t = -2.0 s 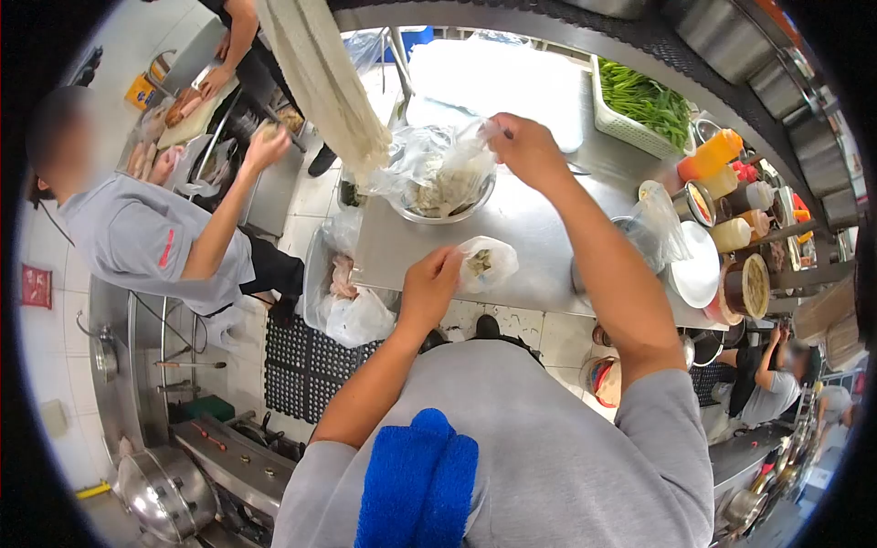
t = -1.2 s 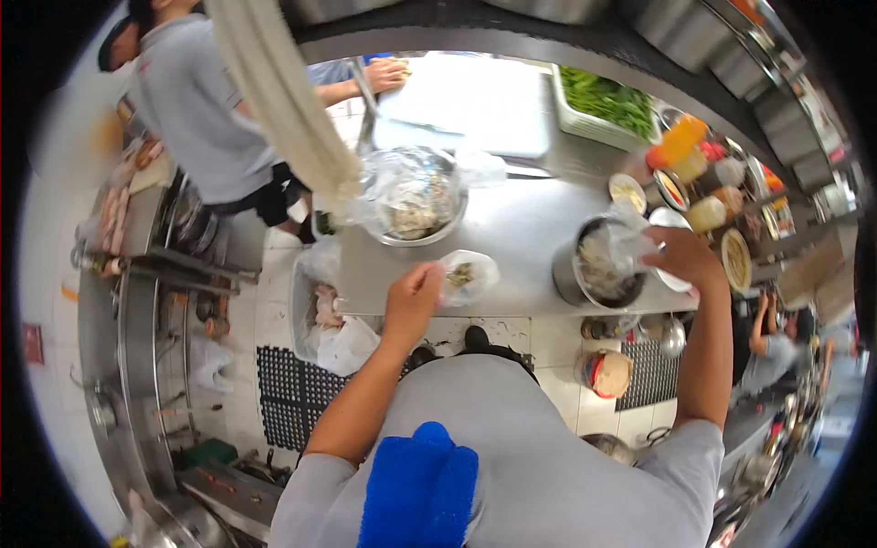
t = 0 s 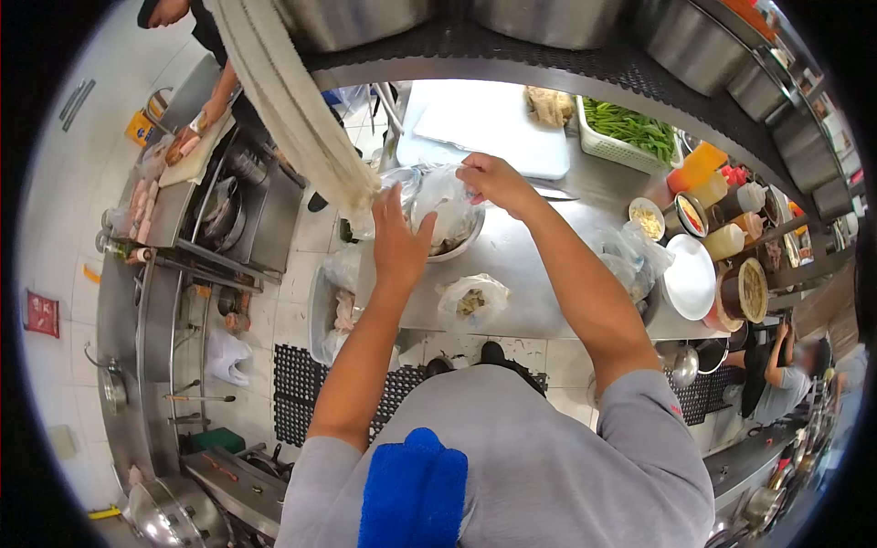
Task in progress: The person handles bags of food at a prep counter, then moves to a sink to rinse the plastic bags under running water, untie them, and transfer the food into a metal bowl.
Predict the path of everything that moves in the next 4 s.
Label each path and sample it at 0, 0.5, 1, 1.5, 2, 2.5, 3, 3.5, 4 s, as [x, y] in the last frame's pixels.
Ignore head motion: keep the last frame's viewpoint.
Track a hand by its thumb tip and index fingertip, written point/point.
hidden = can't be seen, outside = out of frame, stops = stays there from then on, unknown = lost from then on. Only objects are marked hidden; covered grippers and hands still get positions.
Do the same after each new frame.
clear plastic bag of food pieces: [473, 303] [473, 303] [473, 303] [473, 303] [480, 302] [474, 295] [474, 300] [476, 261] [481, 288]
clear plastic bag of food pieces: [445, 208] [437, 204] [419, 204] [425, 210] [436, 216] [445, 224] stops
left hand: [428, 212]/[400, 189] [416, 188]/[428, 192] [438, 261]/[431, 245] [473, 308]/[464, 288] [460, 301]/[456, 289] [457, 272]/[460, 274] [454, 300]/[447, 295] [440, 240]/[450, 243] [463, 288]/[468, 290]
right hand: [458, 174]/[460, 180] [431, 221]/[434, 212] [432, 220]/[429, 210] [438, 230]/[431, 215] [450, 230]/[449, 225] [481, 303]/[480, 289] [492, 297]/[502, 297] [508, 235]/[514, 240] [471, 223]/[462, 218]

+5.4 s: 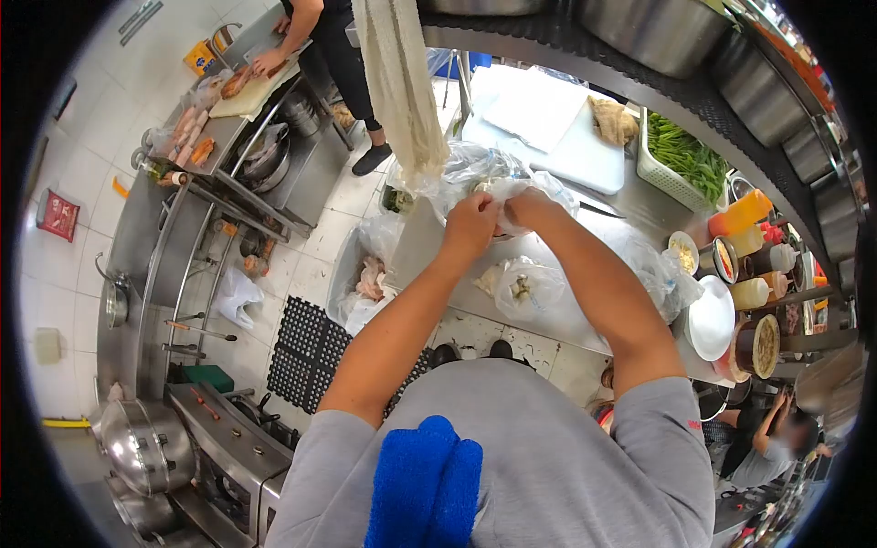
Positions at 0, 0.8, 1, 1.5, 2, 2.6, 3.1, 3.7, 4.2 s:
clear plastic bag of food pieces: [502, 203] [549, 177] [603, 168] [678, 273] [671, 287] stops
clear plastic bag of food with blue print: hidden hidden hidden hidden [505, 197] [492, 191] [489, 200] [470, 193] [476, 204]
left hand: [497, 205]/[495, 209] [575, 94]/[575, 108] [599, 96]/[595, 105] [532, 267]/[526, 243] [522, 263]/[517, 259] [517, 292]/[512, 272] [470, 188]/[474, 195] [489, 199]/[488, 193] [485, 265]/[484, 269]
right hand: [509, 215]/[510, 215] [567, 162]/[565, 145] [622, 158]/[618, 150] [698, 283]/[698, 266] [606, 296]/[601, 285] [532, 176]/[540, 168] [492, 177]/[495, 171] [509, 208]/[507, 205] [497, 203]/[496, 200]

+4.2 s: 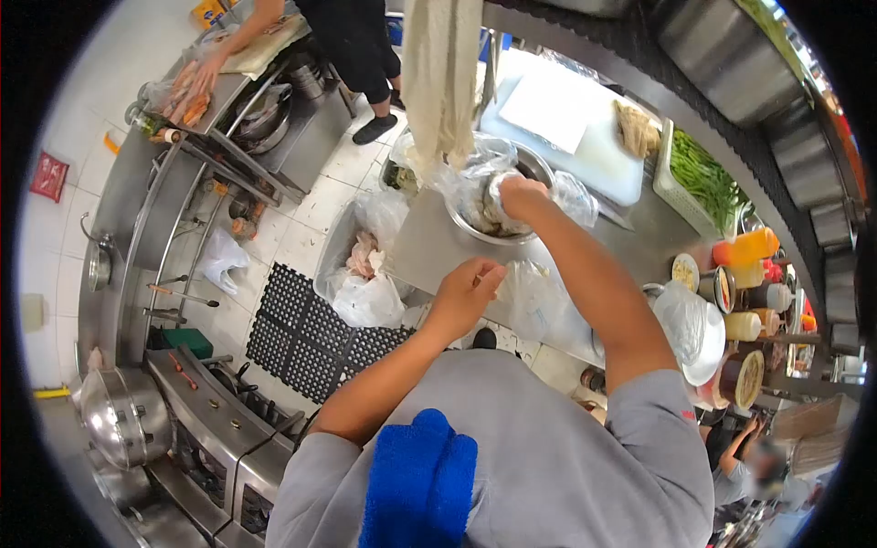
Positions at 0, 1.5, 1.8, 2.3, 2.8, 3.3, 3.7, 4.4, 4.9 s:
clear plastic bag of food with blue print: [491, 200] [541, 203] [538, 198] [544, 205] [540, 210] [500, 199] [494, 196] [498, 205] [515, 210]
left hand: [501, 274]/[497, 275] [502, 273]/[500, 276] [553, 212]/[531, 207] [542, 199]/[528, 175] [547, 196]/[536, 199] [543, 222]/[537, 223] [529, 223]/[523, 224] [485, 271]/[483, 268] [483, 281]/[481, 279]
right hand: [513, 202]/[511, 197] [600, 258]/[598, 248] [562, 219]/[563, 211] [573, 204]/[573, 199] [549, 216]/[544, 224] [522, 215]/[525, 216] [522, 220]/[524, 210] [533, 222]/[533, 216] [542, 223]/[529, 210]

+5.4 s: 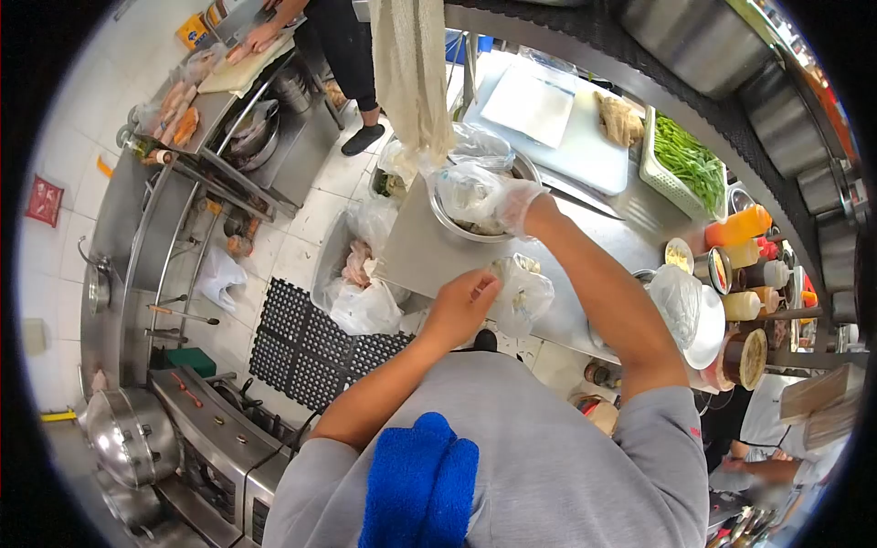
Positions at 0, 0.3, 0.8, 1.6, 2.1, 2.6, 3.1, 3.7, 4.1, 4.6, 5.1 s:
clear plastic bag of food pieces: [521, 292] [521, 292] [519, 289] [525, 256] [575, 209] [606, 200] [595, 212] [578, 233] [524, 235] [532, 274] [591, 274]
clear plastic bag of food pieces: [676, 304] [676, 304] [676, 304] [676, 304] [676, 304] [676, 304] [676, 304] [676, 304] [676, 304] [676, 304] [706, 286]
clear plastic bag of food with blue print: [496, 203] [494, 202] [525, 214] [467, 189] stops
left hand: [495, 287]/[492, 284] [485, 291]/[482, 288] [516, 317]/[497, 315] [513, 231]/[512, 238] [578, 153]/[567, 157] [640, 146]/[631, 146] [668, 178]/[662, 174] [605, 223]/[594, 196] [541, 205]/[549, 220] [524, 298]/[536, 269] [631, 286]/[630, 263]
right hand: [513, 216]/[513, 215] [500, 207]/[504, 214] [560, 224]/[557, 223] [543, 264]/[551, 257] [623, 190]/[625, 203] [662, 177]/[659, 186] [594, 209]/[626, 184] [575, 204]/[587, 185] [639, 216]/[616, 205] [673, 334]/[722, 294] [708, 287]/[717, 269]

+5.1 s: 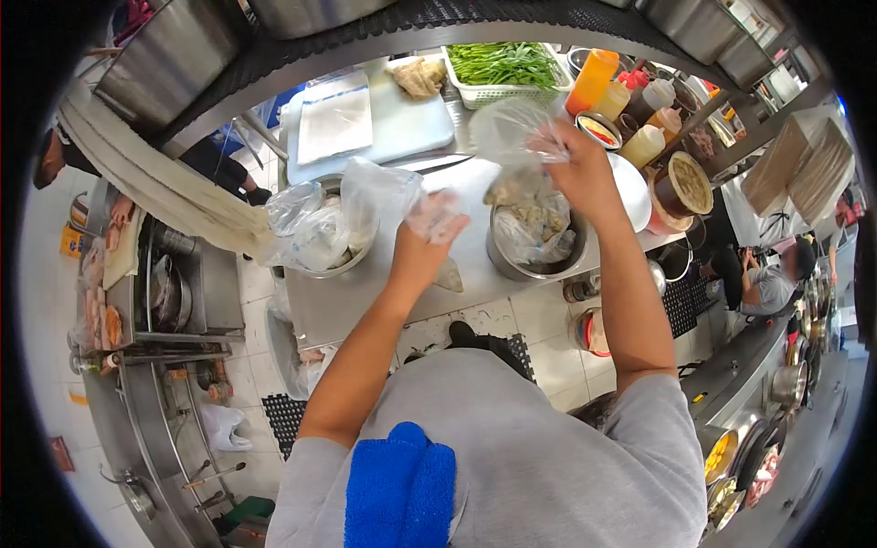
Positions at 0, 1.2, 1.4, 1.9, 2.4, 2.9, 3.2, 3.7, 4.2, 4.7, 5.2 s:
clear plastic bag of food pieces: [428, 236] [286, 315] [290, 311] [266, 274] [336, 276] [323, 342] [339, 352] [337, 368] [336, 407] [280, 466] [239, 518]
clear plastic bag of food pieces: [521, 164] [526, 207] [526, 207] [526, 207] [526, 207] [526, 207] [522, 212] [445, 251] [427, 261] [337, 365] [219, 423]
clear plastic bag of food with blue print: [321, 233] [321, 233] [316, 240] [320, 224] [303, 270] [303, 307] [325, 319] [318, 351] [318, 398] [283, 446] [248, 503]
deep steel pot: [534, 236] [534, 236] [534, 236] [534, 236] [534, 236] [534, 232] [530, 234] [472, 268] [462, 264] [390, 347] [242, 407]
left hand: [466, 219]/[453, 200] [312, 312]/[294, 300] [312, 307]/[299, 298] [273, 247]/[243, 235] [292, 282]/[289, 271] [281, 322]/[274, 313] [305, 332]/[297, 323] [319, 362]/[309, 350] [307, 411]/[310, 405] [268, 466]/[266, 461] [228, 517]/[227, 515]
right hand: [542, 160]/[539, 137] [303, 270]/[275, 197] [308, 260]/[282, 222] [287, 199]/[270, 182] [288, 340]/[266, 318] [580, 231]/[585, 241] [572, 241]/[581, 254] [506, 243]/[516, 252] [480, 224]/[497, 225] [400, 323]/[416, 326] [233, 401]/[239, 403]

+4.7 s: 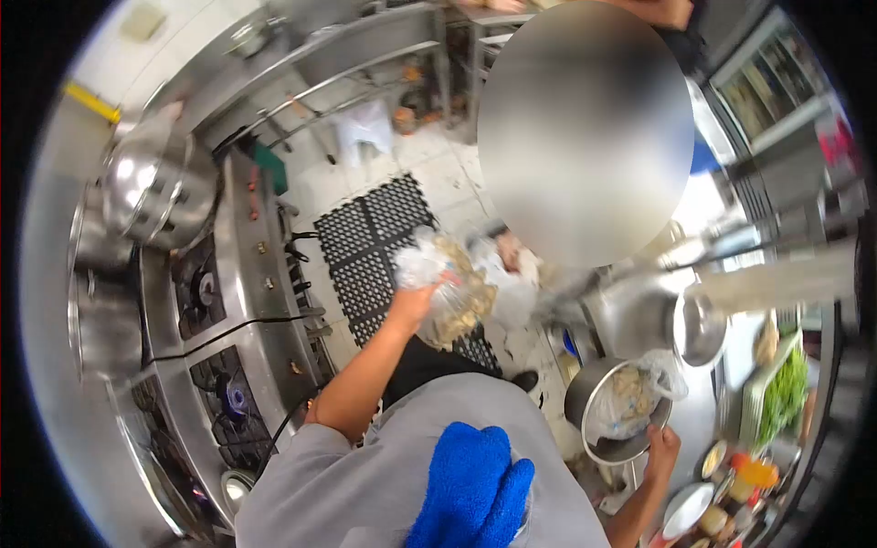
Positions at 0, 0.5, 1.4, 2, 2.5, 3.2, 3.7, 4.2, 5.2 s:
clear plastic bag of food pieces: [449, 299] [307, 207] [218, 63] [212, 66] [209, 71] [217, 75] [218, 76] [209, 73] [328, 8]
clear plastic bag of food pieces: [630, 395] [486, 200] [299, 32] [260, 41] [241, 37] [236, 44] [233, 48] [228, 21] outside
clear plastic bag of food with blue print: [445, 271] [296, 196] [218, 72] [211, 74] [210, 81] [215, 87] [216, 89] [213, 81] [326, 2]
deep steel pot: [617, 410] [489, 219] [304, 39] [268, 49] [249, 52] stops
left hand: [443, 280]/[446, 273] [300, 188]/[300, 184] [208, 61]/[206, 58] [201, 64]/[200, 63] [198, 66]/[192, 69] [204, 69]/[201, 72] [205, 70]/[200, 73] [191, 70]/[183, 68] outside/[339, 0]
right hand: [653, 429]/[653, 443] [535, 235]/[536, 244] [322, 22]/[327, 26] [281, 32]/[288, 35] [261, 35]/[267, 40] [247, 35]/[241, 27] [245, 56]/[233, 55] [229, 11]/[229, 15] outside/[368, 0]

